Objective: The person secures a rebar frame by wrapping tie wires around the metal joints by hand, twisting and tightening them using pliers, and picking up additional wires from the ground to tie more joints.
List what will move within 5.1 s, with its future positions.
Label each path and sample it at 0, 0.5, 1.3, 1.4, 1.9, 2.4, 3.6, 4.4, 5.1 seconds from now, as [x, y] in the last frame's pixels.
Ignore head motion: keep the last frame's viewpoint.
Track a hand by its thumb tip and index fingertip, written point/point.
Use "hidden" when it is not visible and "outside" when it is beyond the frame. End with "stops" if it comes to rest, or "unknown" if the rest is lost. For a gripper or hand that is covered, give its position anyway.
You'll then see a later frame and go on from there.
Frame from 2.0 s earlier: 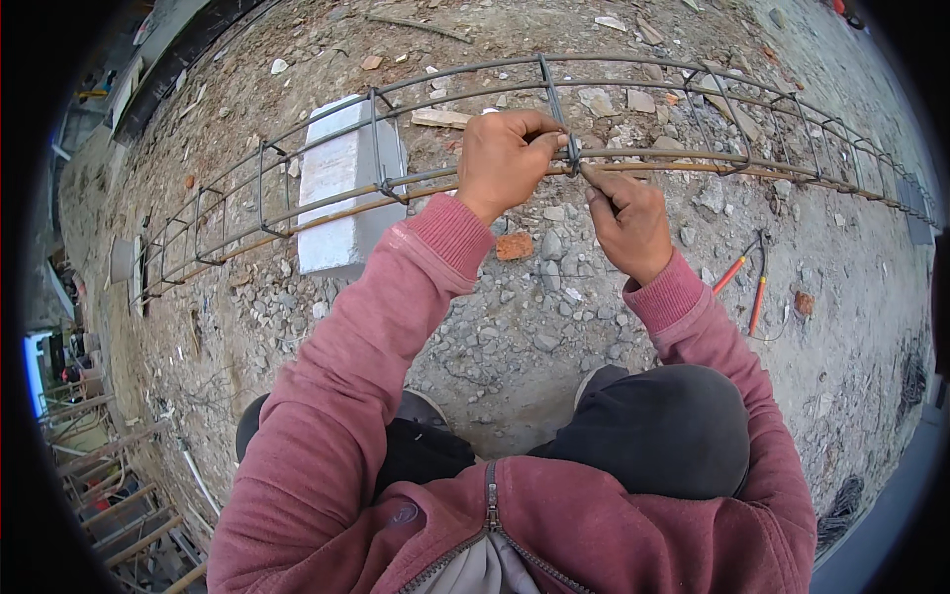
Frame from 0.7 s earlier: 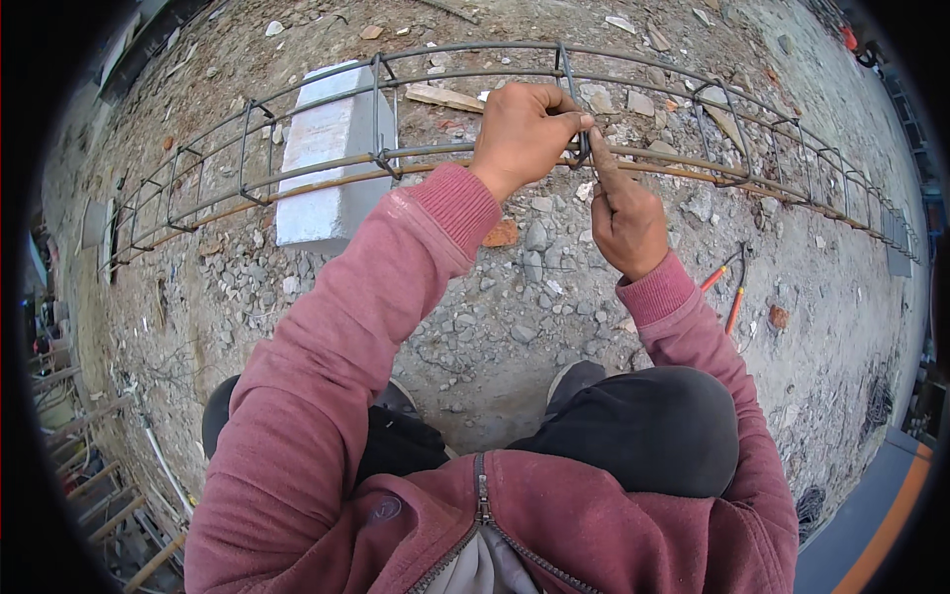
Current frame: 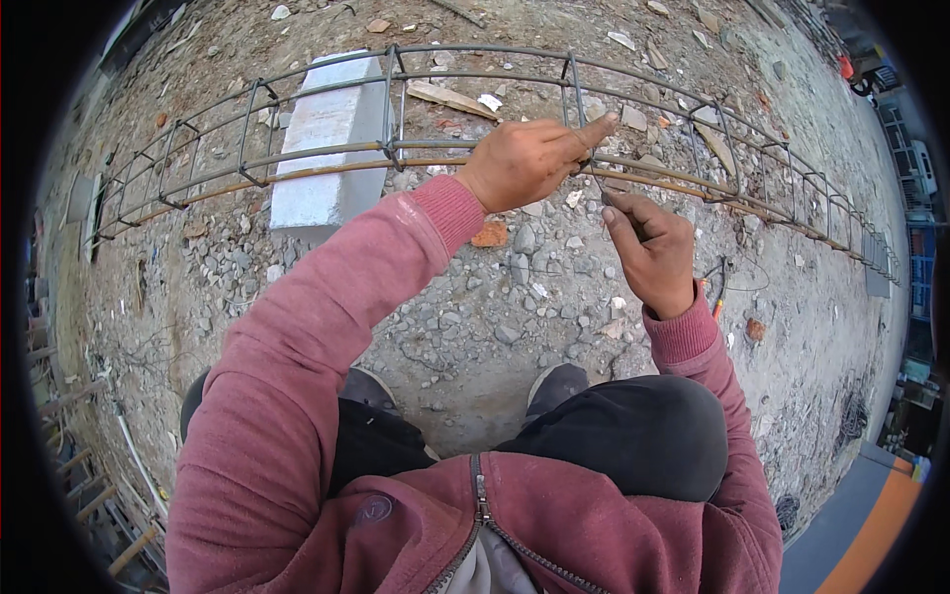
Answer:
red-handled pliers: [715, 291] [715, 291] [703, 288] [699, 284] [712, 315] [735, 223] [734, 220] [722, 231] [718, 243]
thin tie wire: [600, 184] [592, 177] [622, 326] [619, 323] [610, 330] [617, 360] [730, 330] [734, 331] [762, 461]
left hand: [570, 164]/[613, 128] [577, 157]/[620, 110] [619, 283]/[635, 287] [614, 255]/[633, 263] [584, 199]/[611, 205] [615, 200]/[642, 210] [692, 170]/[715, 186] [687, 188]/[699, 186] [673, 183]/[688, 208]
right hand: [609, 212]/[607, 200] [586, 185]/[596, 206] [682, 301]/[716, 304] [682, 302]/[718, 303] [695, 336]/[705, 321] [759, 289]/[741, 233] [759, 320]/[752, 291] [751, 299]/[723, 267] [697, 321]/[712, 288]

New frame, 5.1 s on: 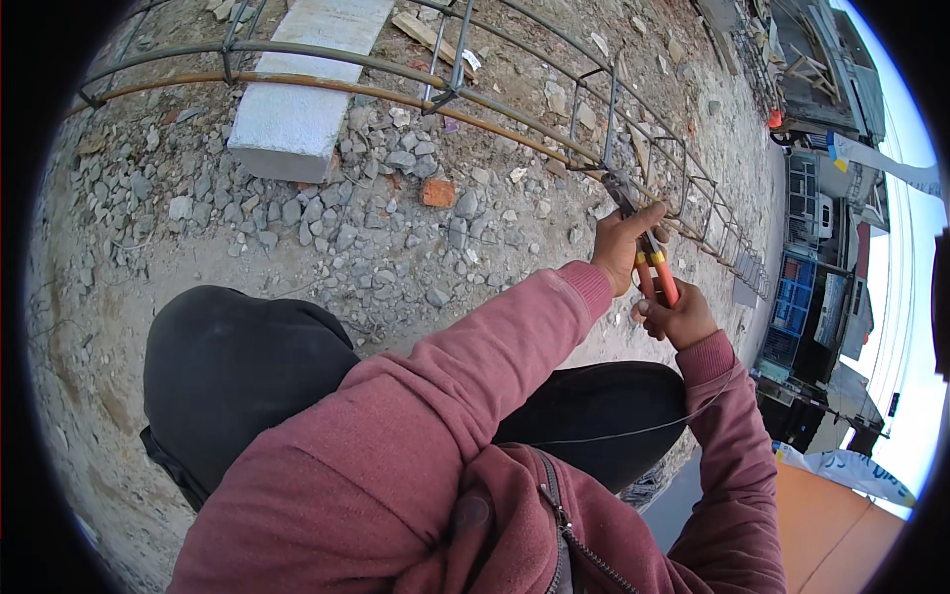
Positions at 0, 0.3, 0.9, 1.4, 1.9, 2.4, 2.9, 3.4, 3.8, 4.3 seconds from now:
red-handled pliers: [647, 249] [624, 260] [657, 242] [617, 260] [638, 265] [613, 284] [548, 240] stops
thin tie wire: [690, 414] [678, 392] [653, 322] [648, 369] [690, 404] [683, 352] [549, 301] [564, 293] [564, 279] [624, 291]
left hand: [645, 204]/[647, 225] [641, 208]/[639, 238] [660, 198]/[664, 222] [640, 205]/[634, 245] [661, 212]/[666, 230] [624, 281]/[612, 292] [591, 224]/[601, 245] [586, 261]/[581, 273] [569, 242]/[558, 252] [654, 242]/[630, 251]
right hand: [632, 309]/[642, 285] [608, 339]/[612, 314] [666, 297]/[692, 263] [602, 342]/[609, 324] [637, 341]/[630, 331] [653, 322]/[625, 318] [533, 336]/[534, 306] [562, 311]/[548, 299] [585, 307]/[584, 288] [630, 322]/[619, 309]

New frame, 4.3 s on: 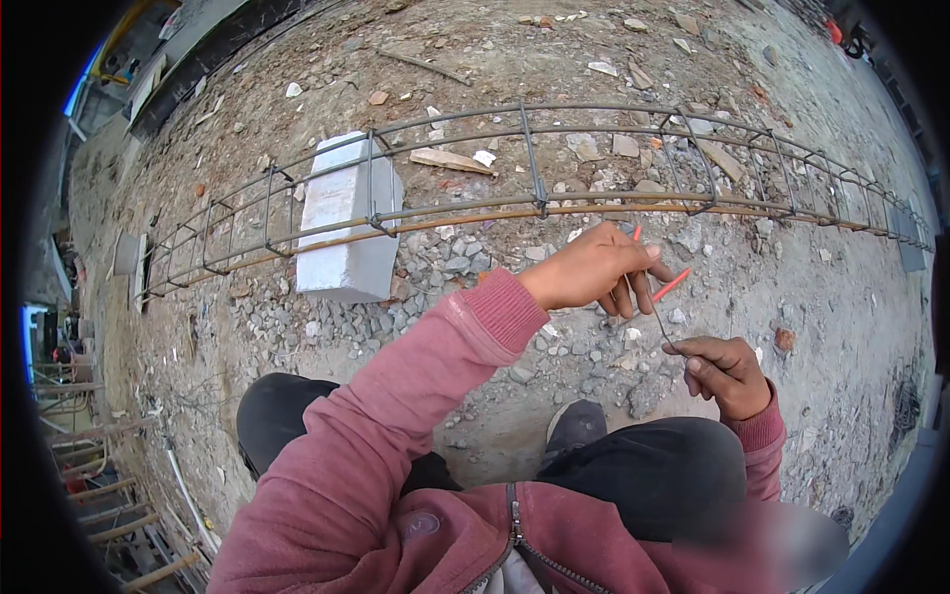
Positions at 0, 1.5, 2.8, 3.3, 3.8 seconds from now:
thin tie wire: [661, 322] [558, 174] [570, 189] [543, 100] [559, 109]
left hand: [658, 246]/[658, 269] [509, 62]/[528, 82] [514, 118]/[518, 105] [533, 116]/[534, 107] [550, 94]/[536, 97]
right hand: [689, 359]/[669, 345] [554, 158]/[543, 150] [546, 147]/[541, 128] [556, 87]/[554, 87] [562, 115]/[563, 106]

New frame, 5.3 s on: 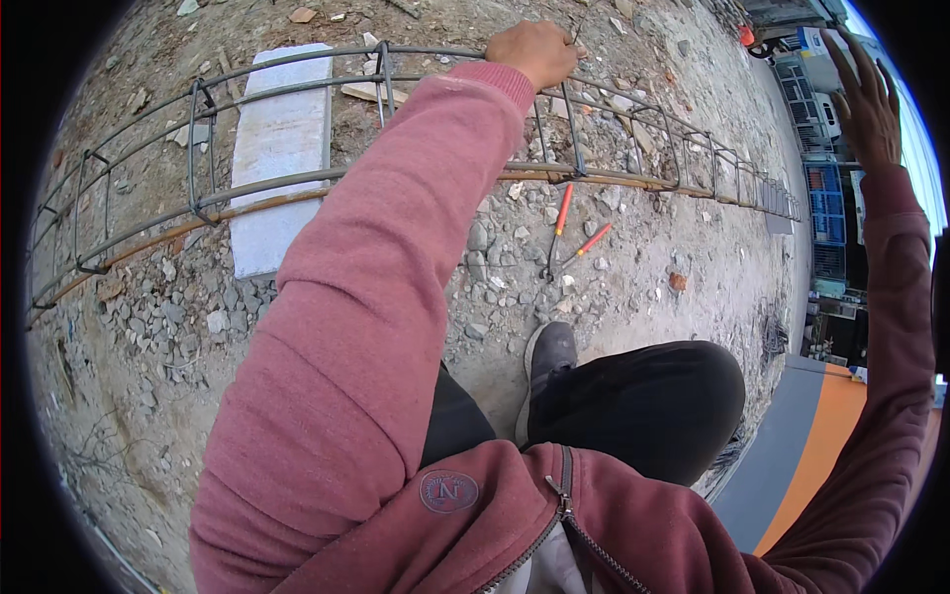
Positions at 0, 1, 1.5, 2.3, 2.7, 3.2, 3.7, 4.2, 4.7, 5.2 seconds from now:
red-handled pliers: [568, 242] [569, 270] [758, 172] [632, 22] [646, 24] [694, 47] [697, 38] [677, 62] [687, 67] [707, 75]
thin tie wire: [576, 33] [531, 33] outside outside outside outside [681, 38] [734, 100] [824, 270] [762, 258]
left hand: [581, 47]/[563, 44] [537, 35]/[528, 48] [550, 36]/[537, 47] [584, 2]/[570, 7] outside [667, 58]/[662, 16] [674, 46]/outside [694, 54]/[698, 0] [710, 72]/[737, 41] [710, 77]/[714, 15]
right hand: [837, 79]/[828, 34] [617, 267]/[620, 261] [759, 205]/[763, 186] [662, 16]/outside [671, 1]/outside [716, 27]/outside [717, 14]/outside [744, 86]/[731, 65] [726, 83]/[711, 64] [737, 84]/[749, 87]

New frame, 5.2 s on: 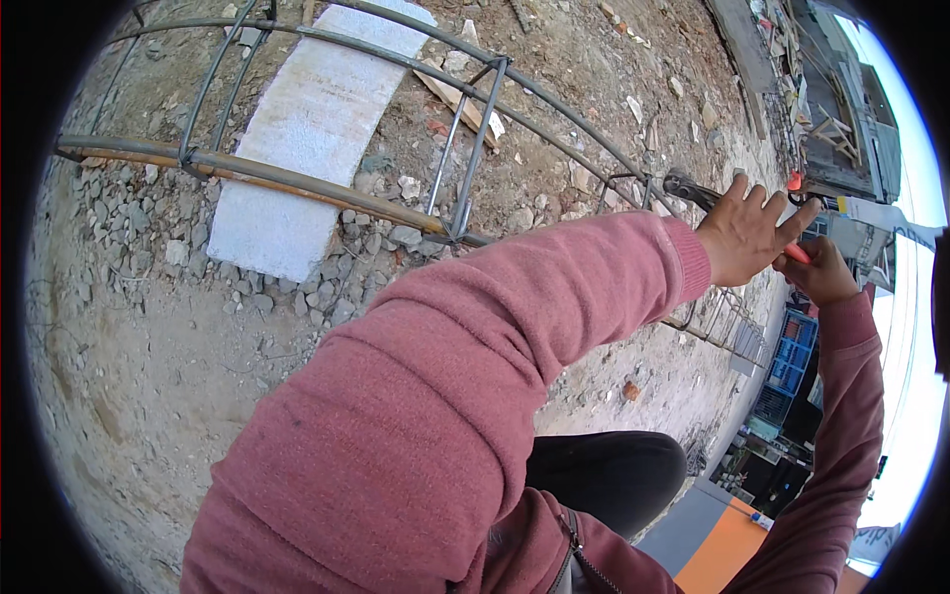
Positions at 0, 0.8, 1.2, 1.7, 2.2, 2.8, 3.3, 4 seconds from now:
red-handled pliers: [747, 220] [613, 426] stops
thin tie wire: [725, 426] [658, 378] [634, 381] [616, 380] [631, 356] [617, 353] [607, 363] [613, 356]
left hand: [764, 250]/[804, 202] [668, 380]/[658, 378] [626, 367]/[615, 355] [615, 382]/[610, 376] [672, 300]/[662, 305] [666, 288]/[656, 285] [687, 295]/[678, 294] [637, 298]/[628, 284]
right hand: [781, 262]/[788, 267] [651, 427]/[662, 385] [657, 398]/[654, 388] [617, 396]/[603, 388] [637, 361]/[631, 356] [631, 334]/[625, 327] [646, 303]/[644, 297] [649, 297]/[651, 289]

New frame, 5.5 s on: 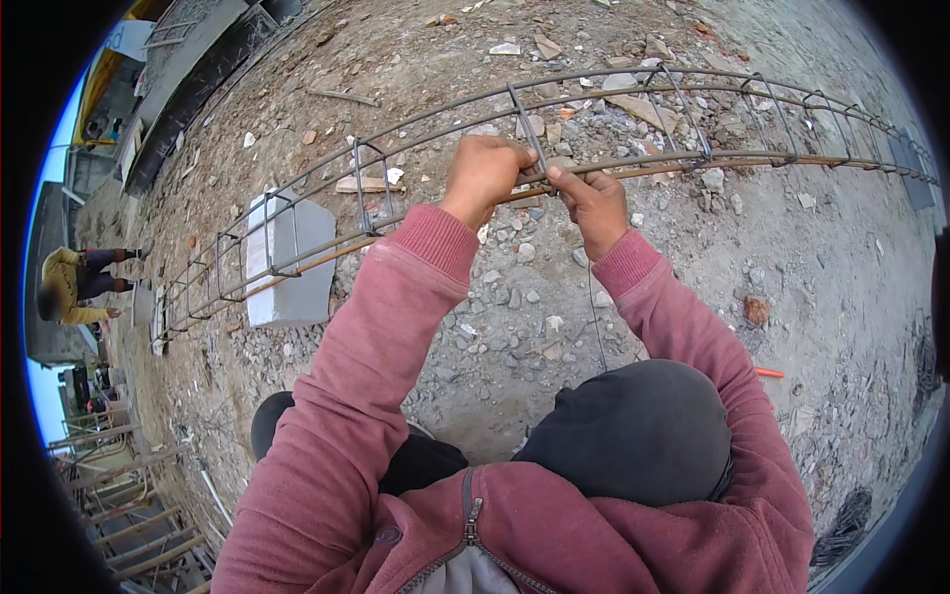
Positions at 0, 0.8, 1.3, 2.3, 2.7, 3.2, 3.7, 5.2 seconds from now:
red-handled pliers: [763, 373] hidden hidden [743, 383] [728, 371] [731, 300] [663, 145] [689, 144]
thin tie wire: [591, 290] [633, 253] [587, 179] [598, 126] [598, 126] [699, 152] [609, 83] [676, 83]
left hand: [529, 154]/[532, 158] [555, 191]/[555, 149] [559, 177]/[539, 114] [557, 186]/[548, 149] [537, 192]/[528, 135] [569, 148]/[559, 176] [574, 147]/[564, 168] [561, 151]/[565, 168]
right hand: [550, 171]/[552, 183] [602, 216]/[601, 217] [597, 190]/[613, 185] [758, 415]/[765, 379] [751, 400]/[758, 381] [753, 345]/[762, 330] [740, 144]/[697, 102] [768, 145]/[745, 108]

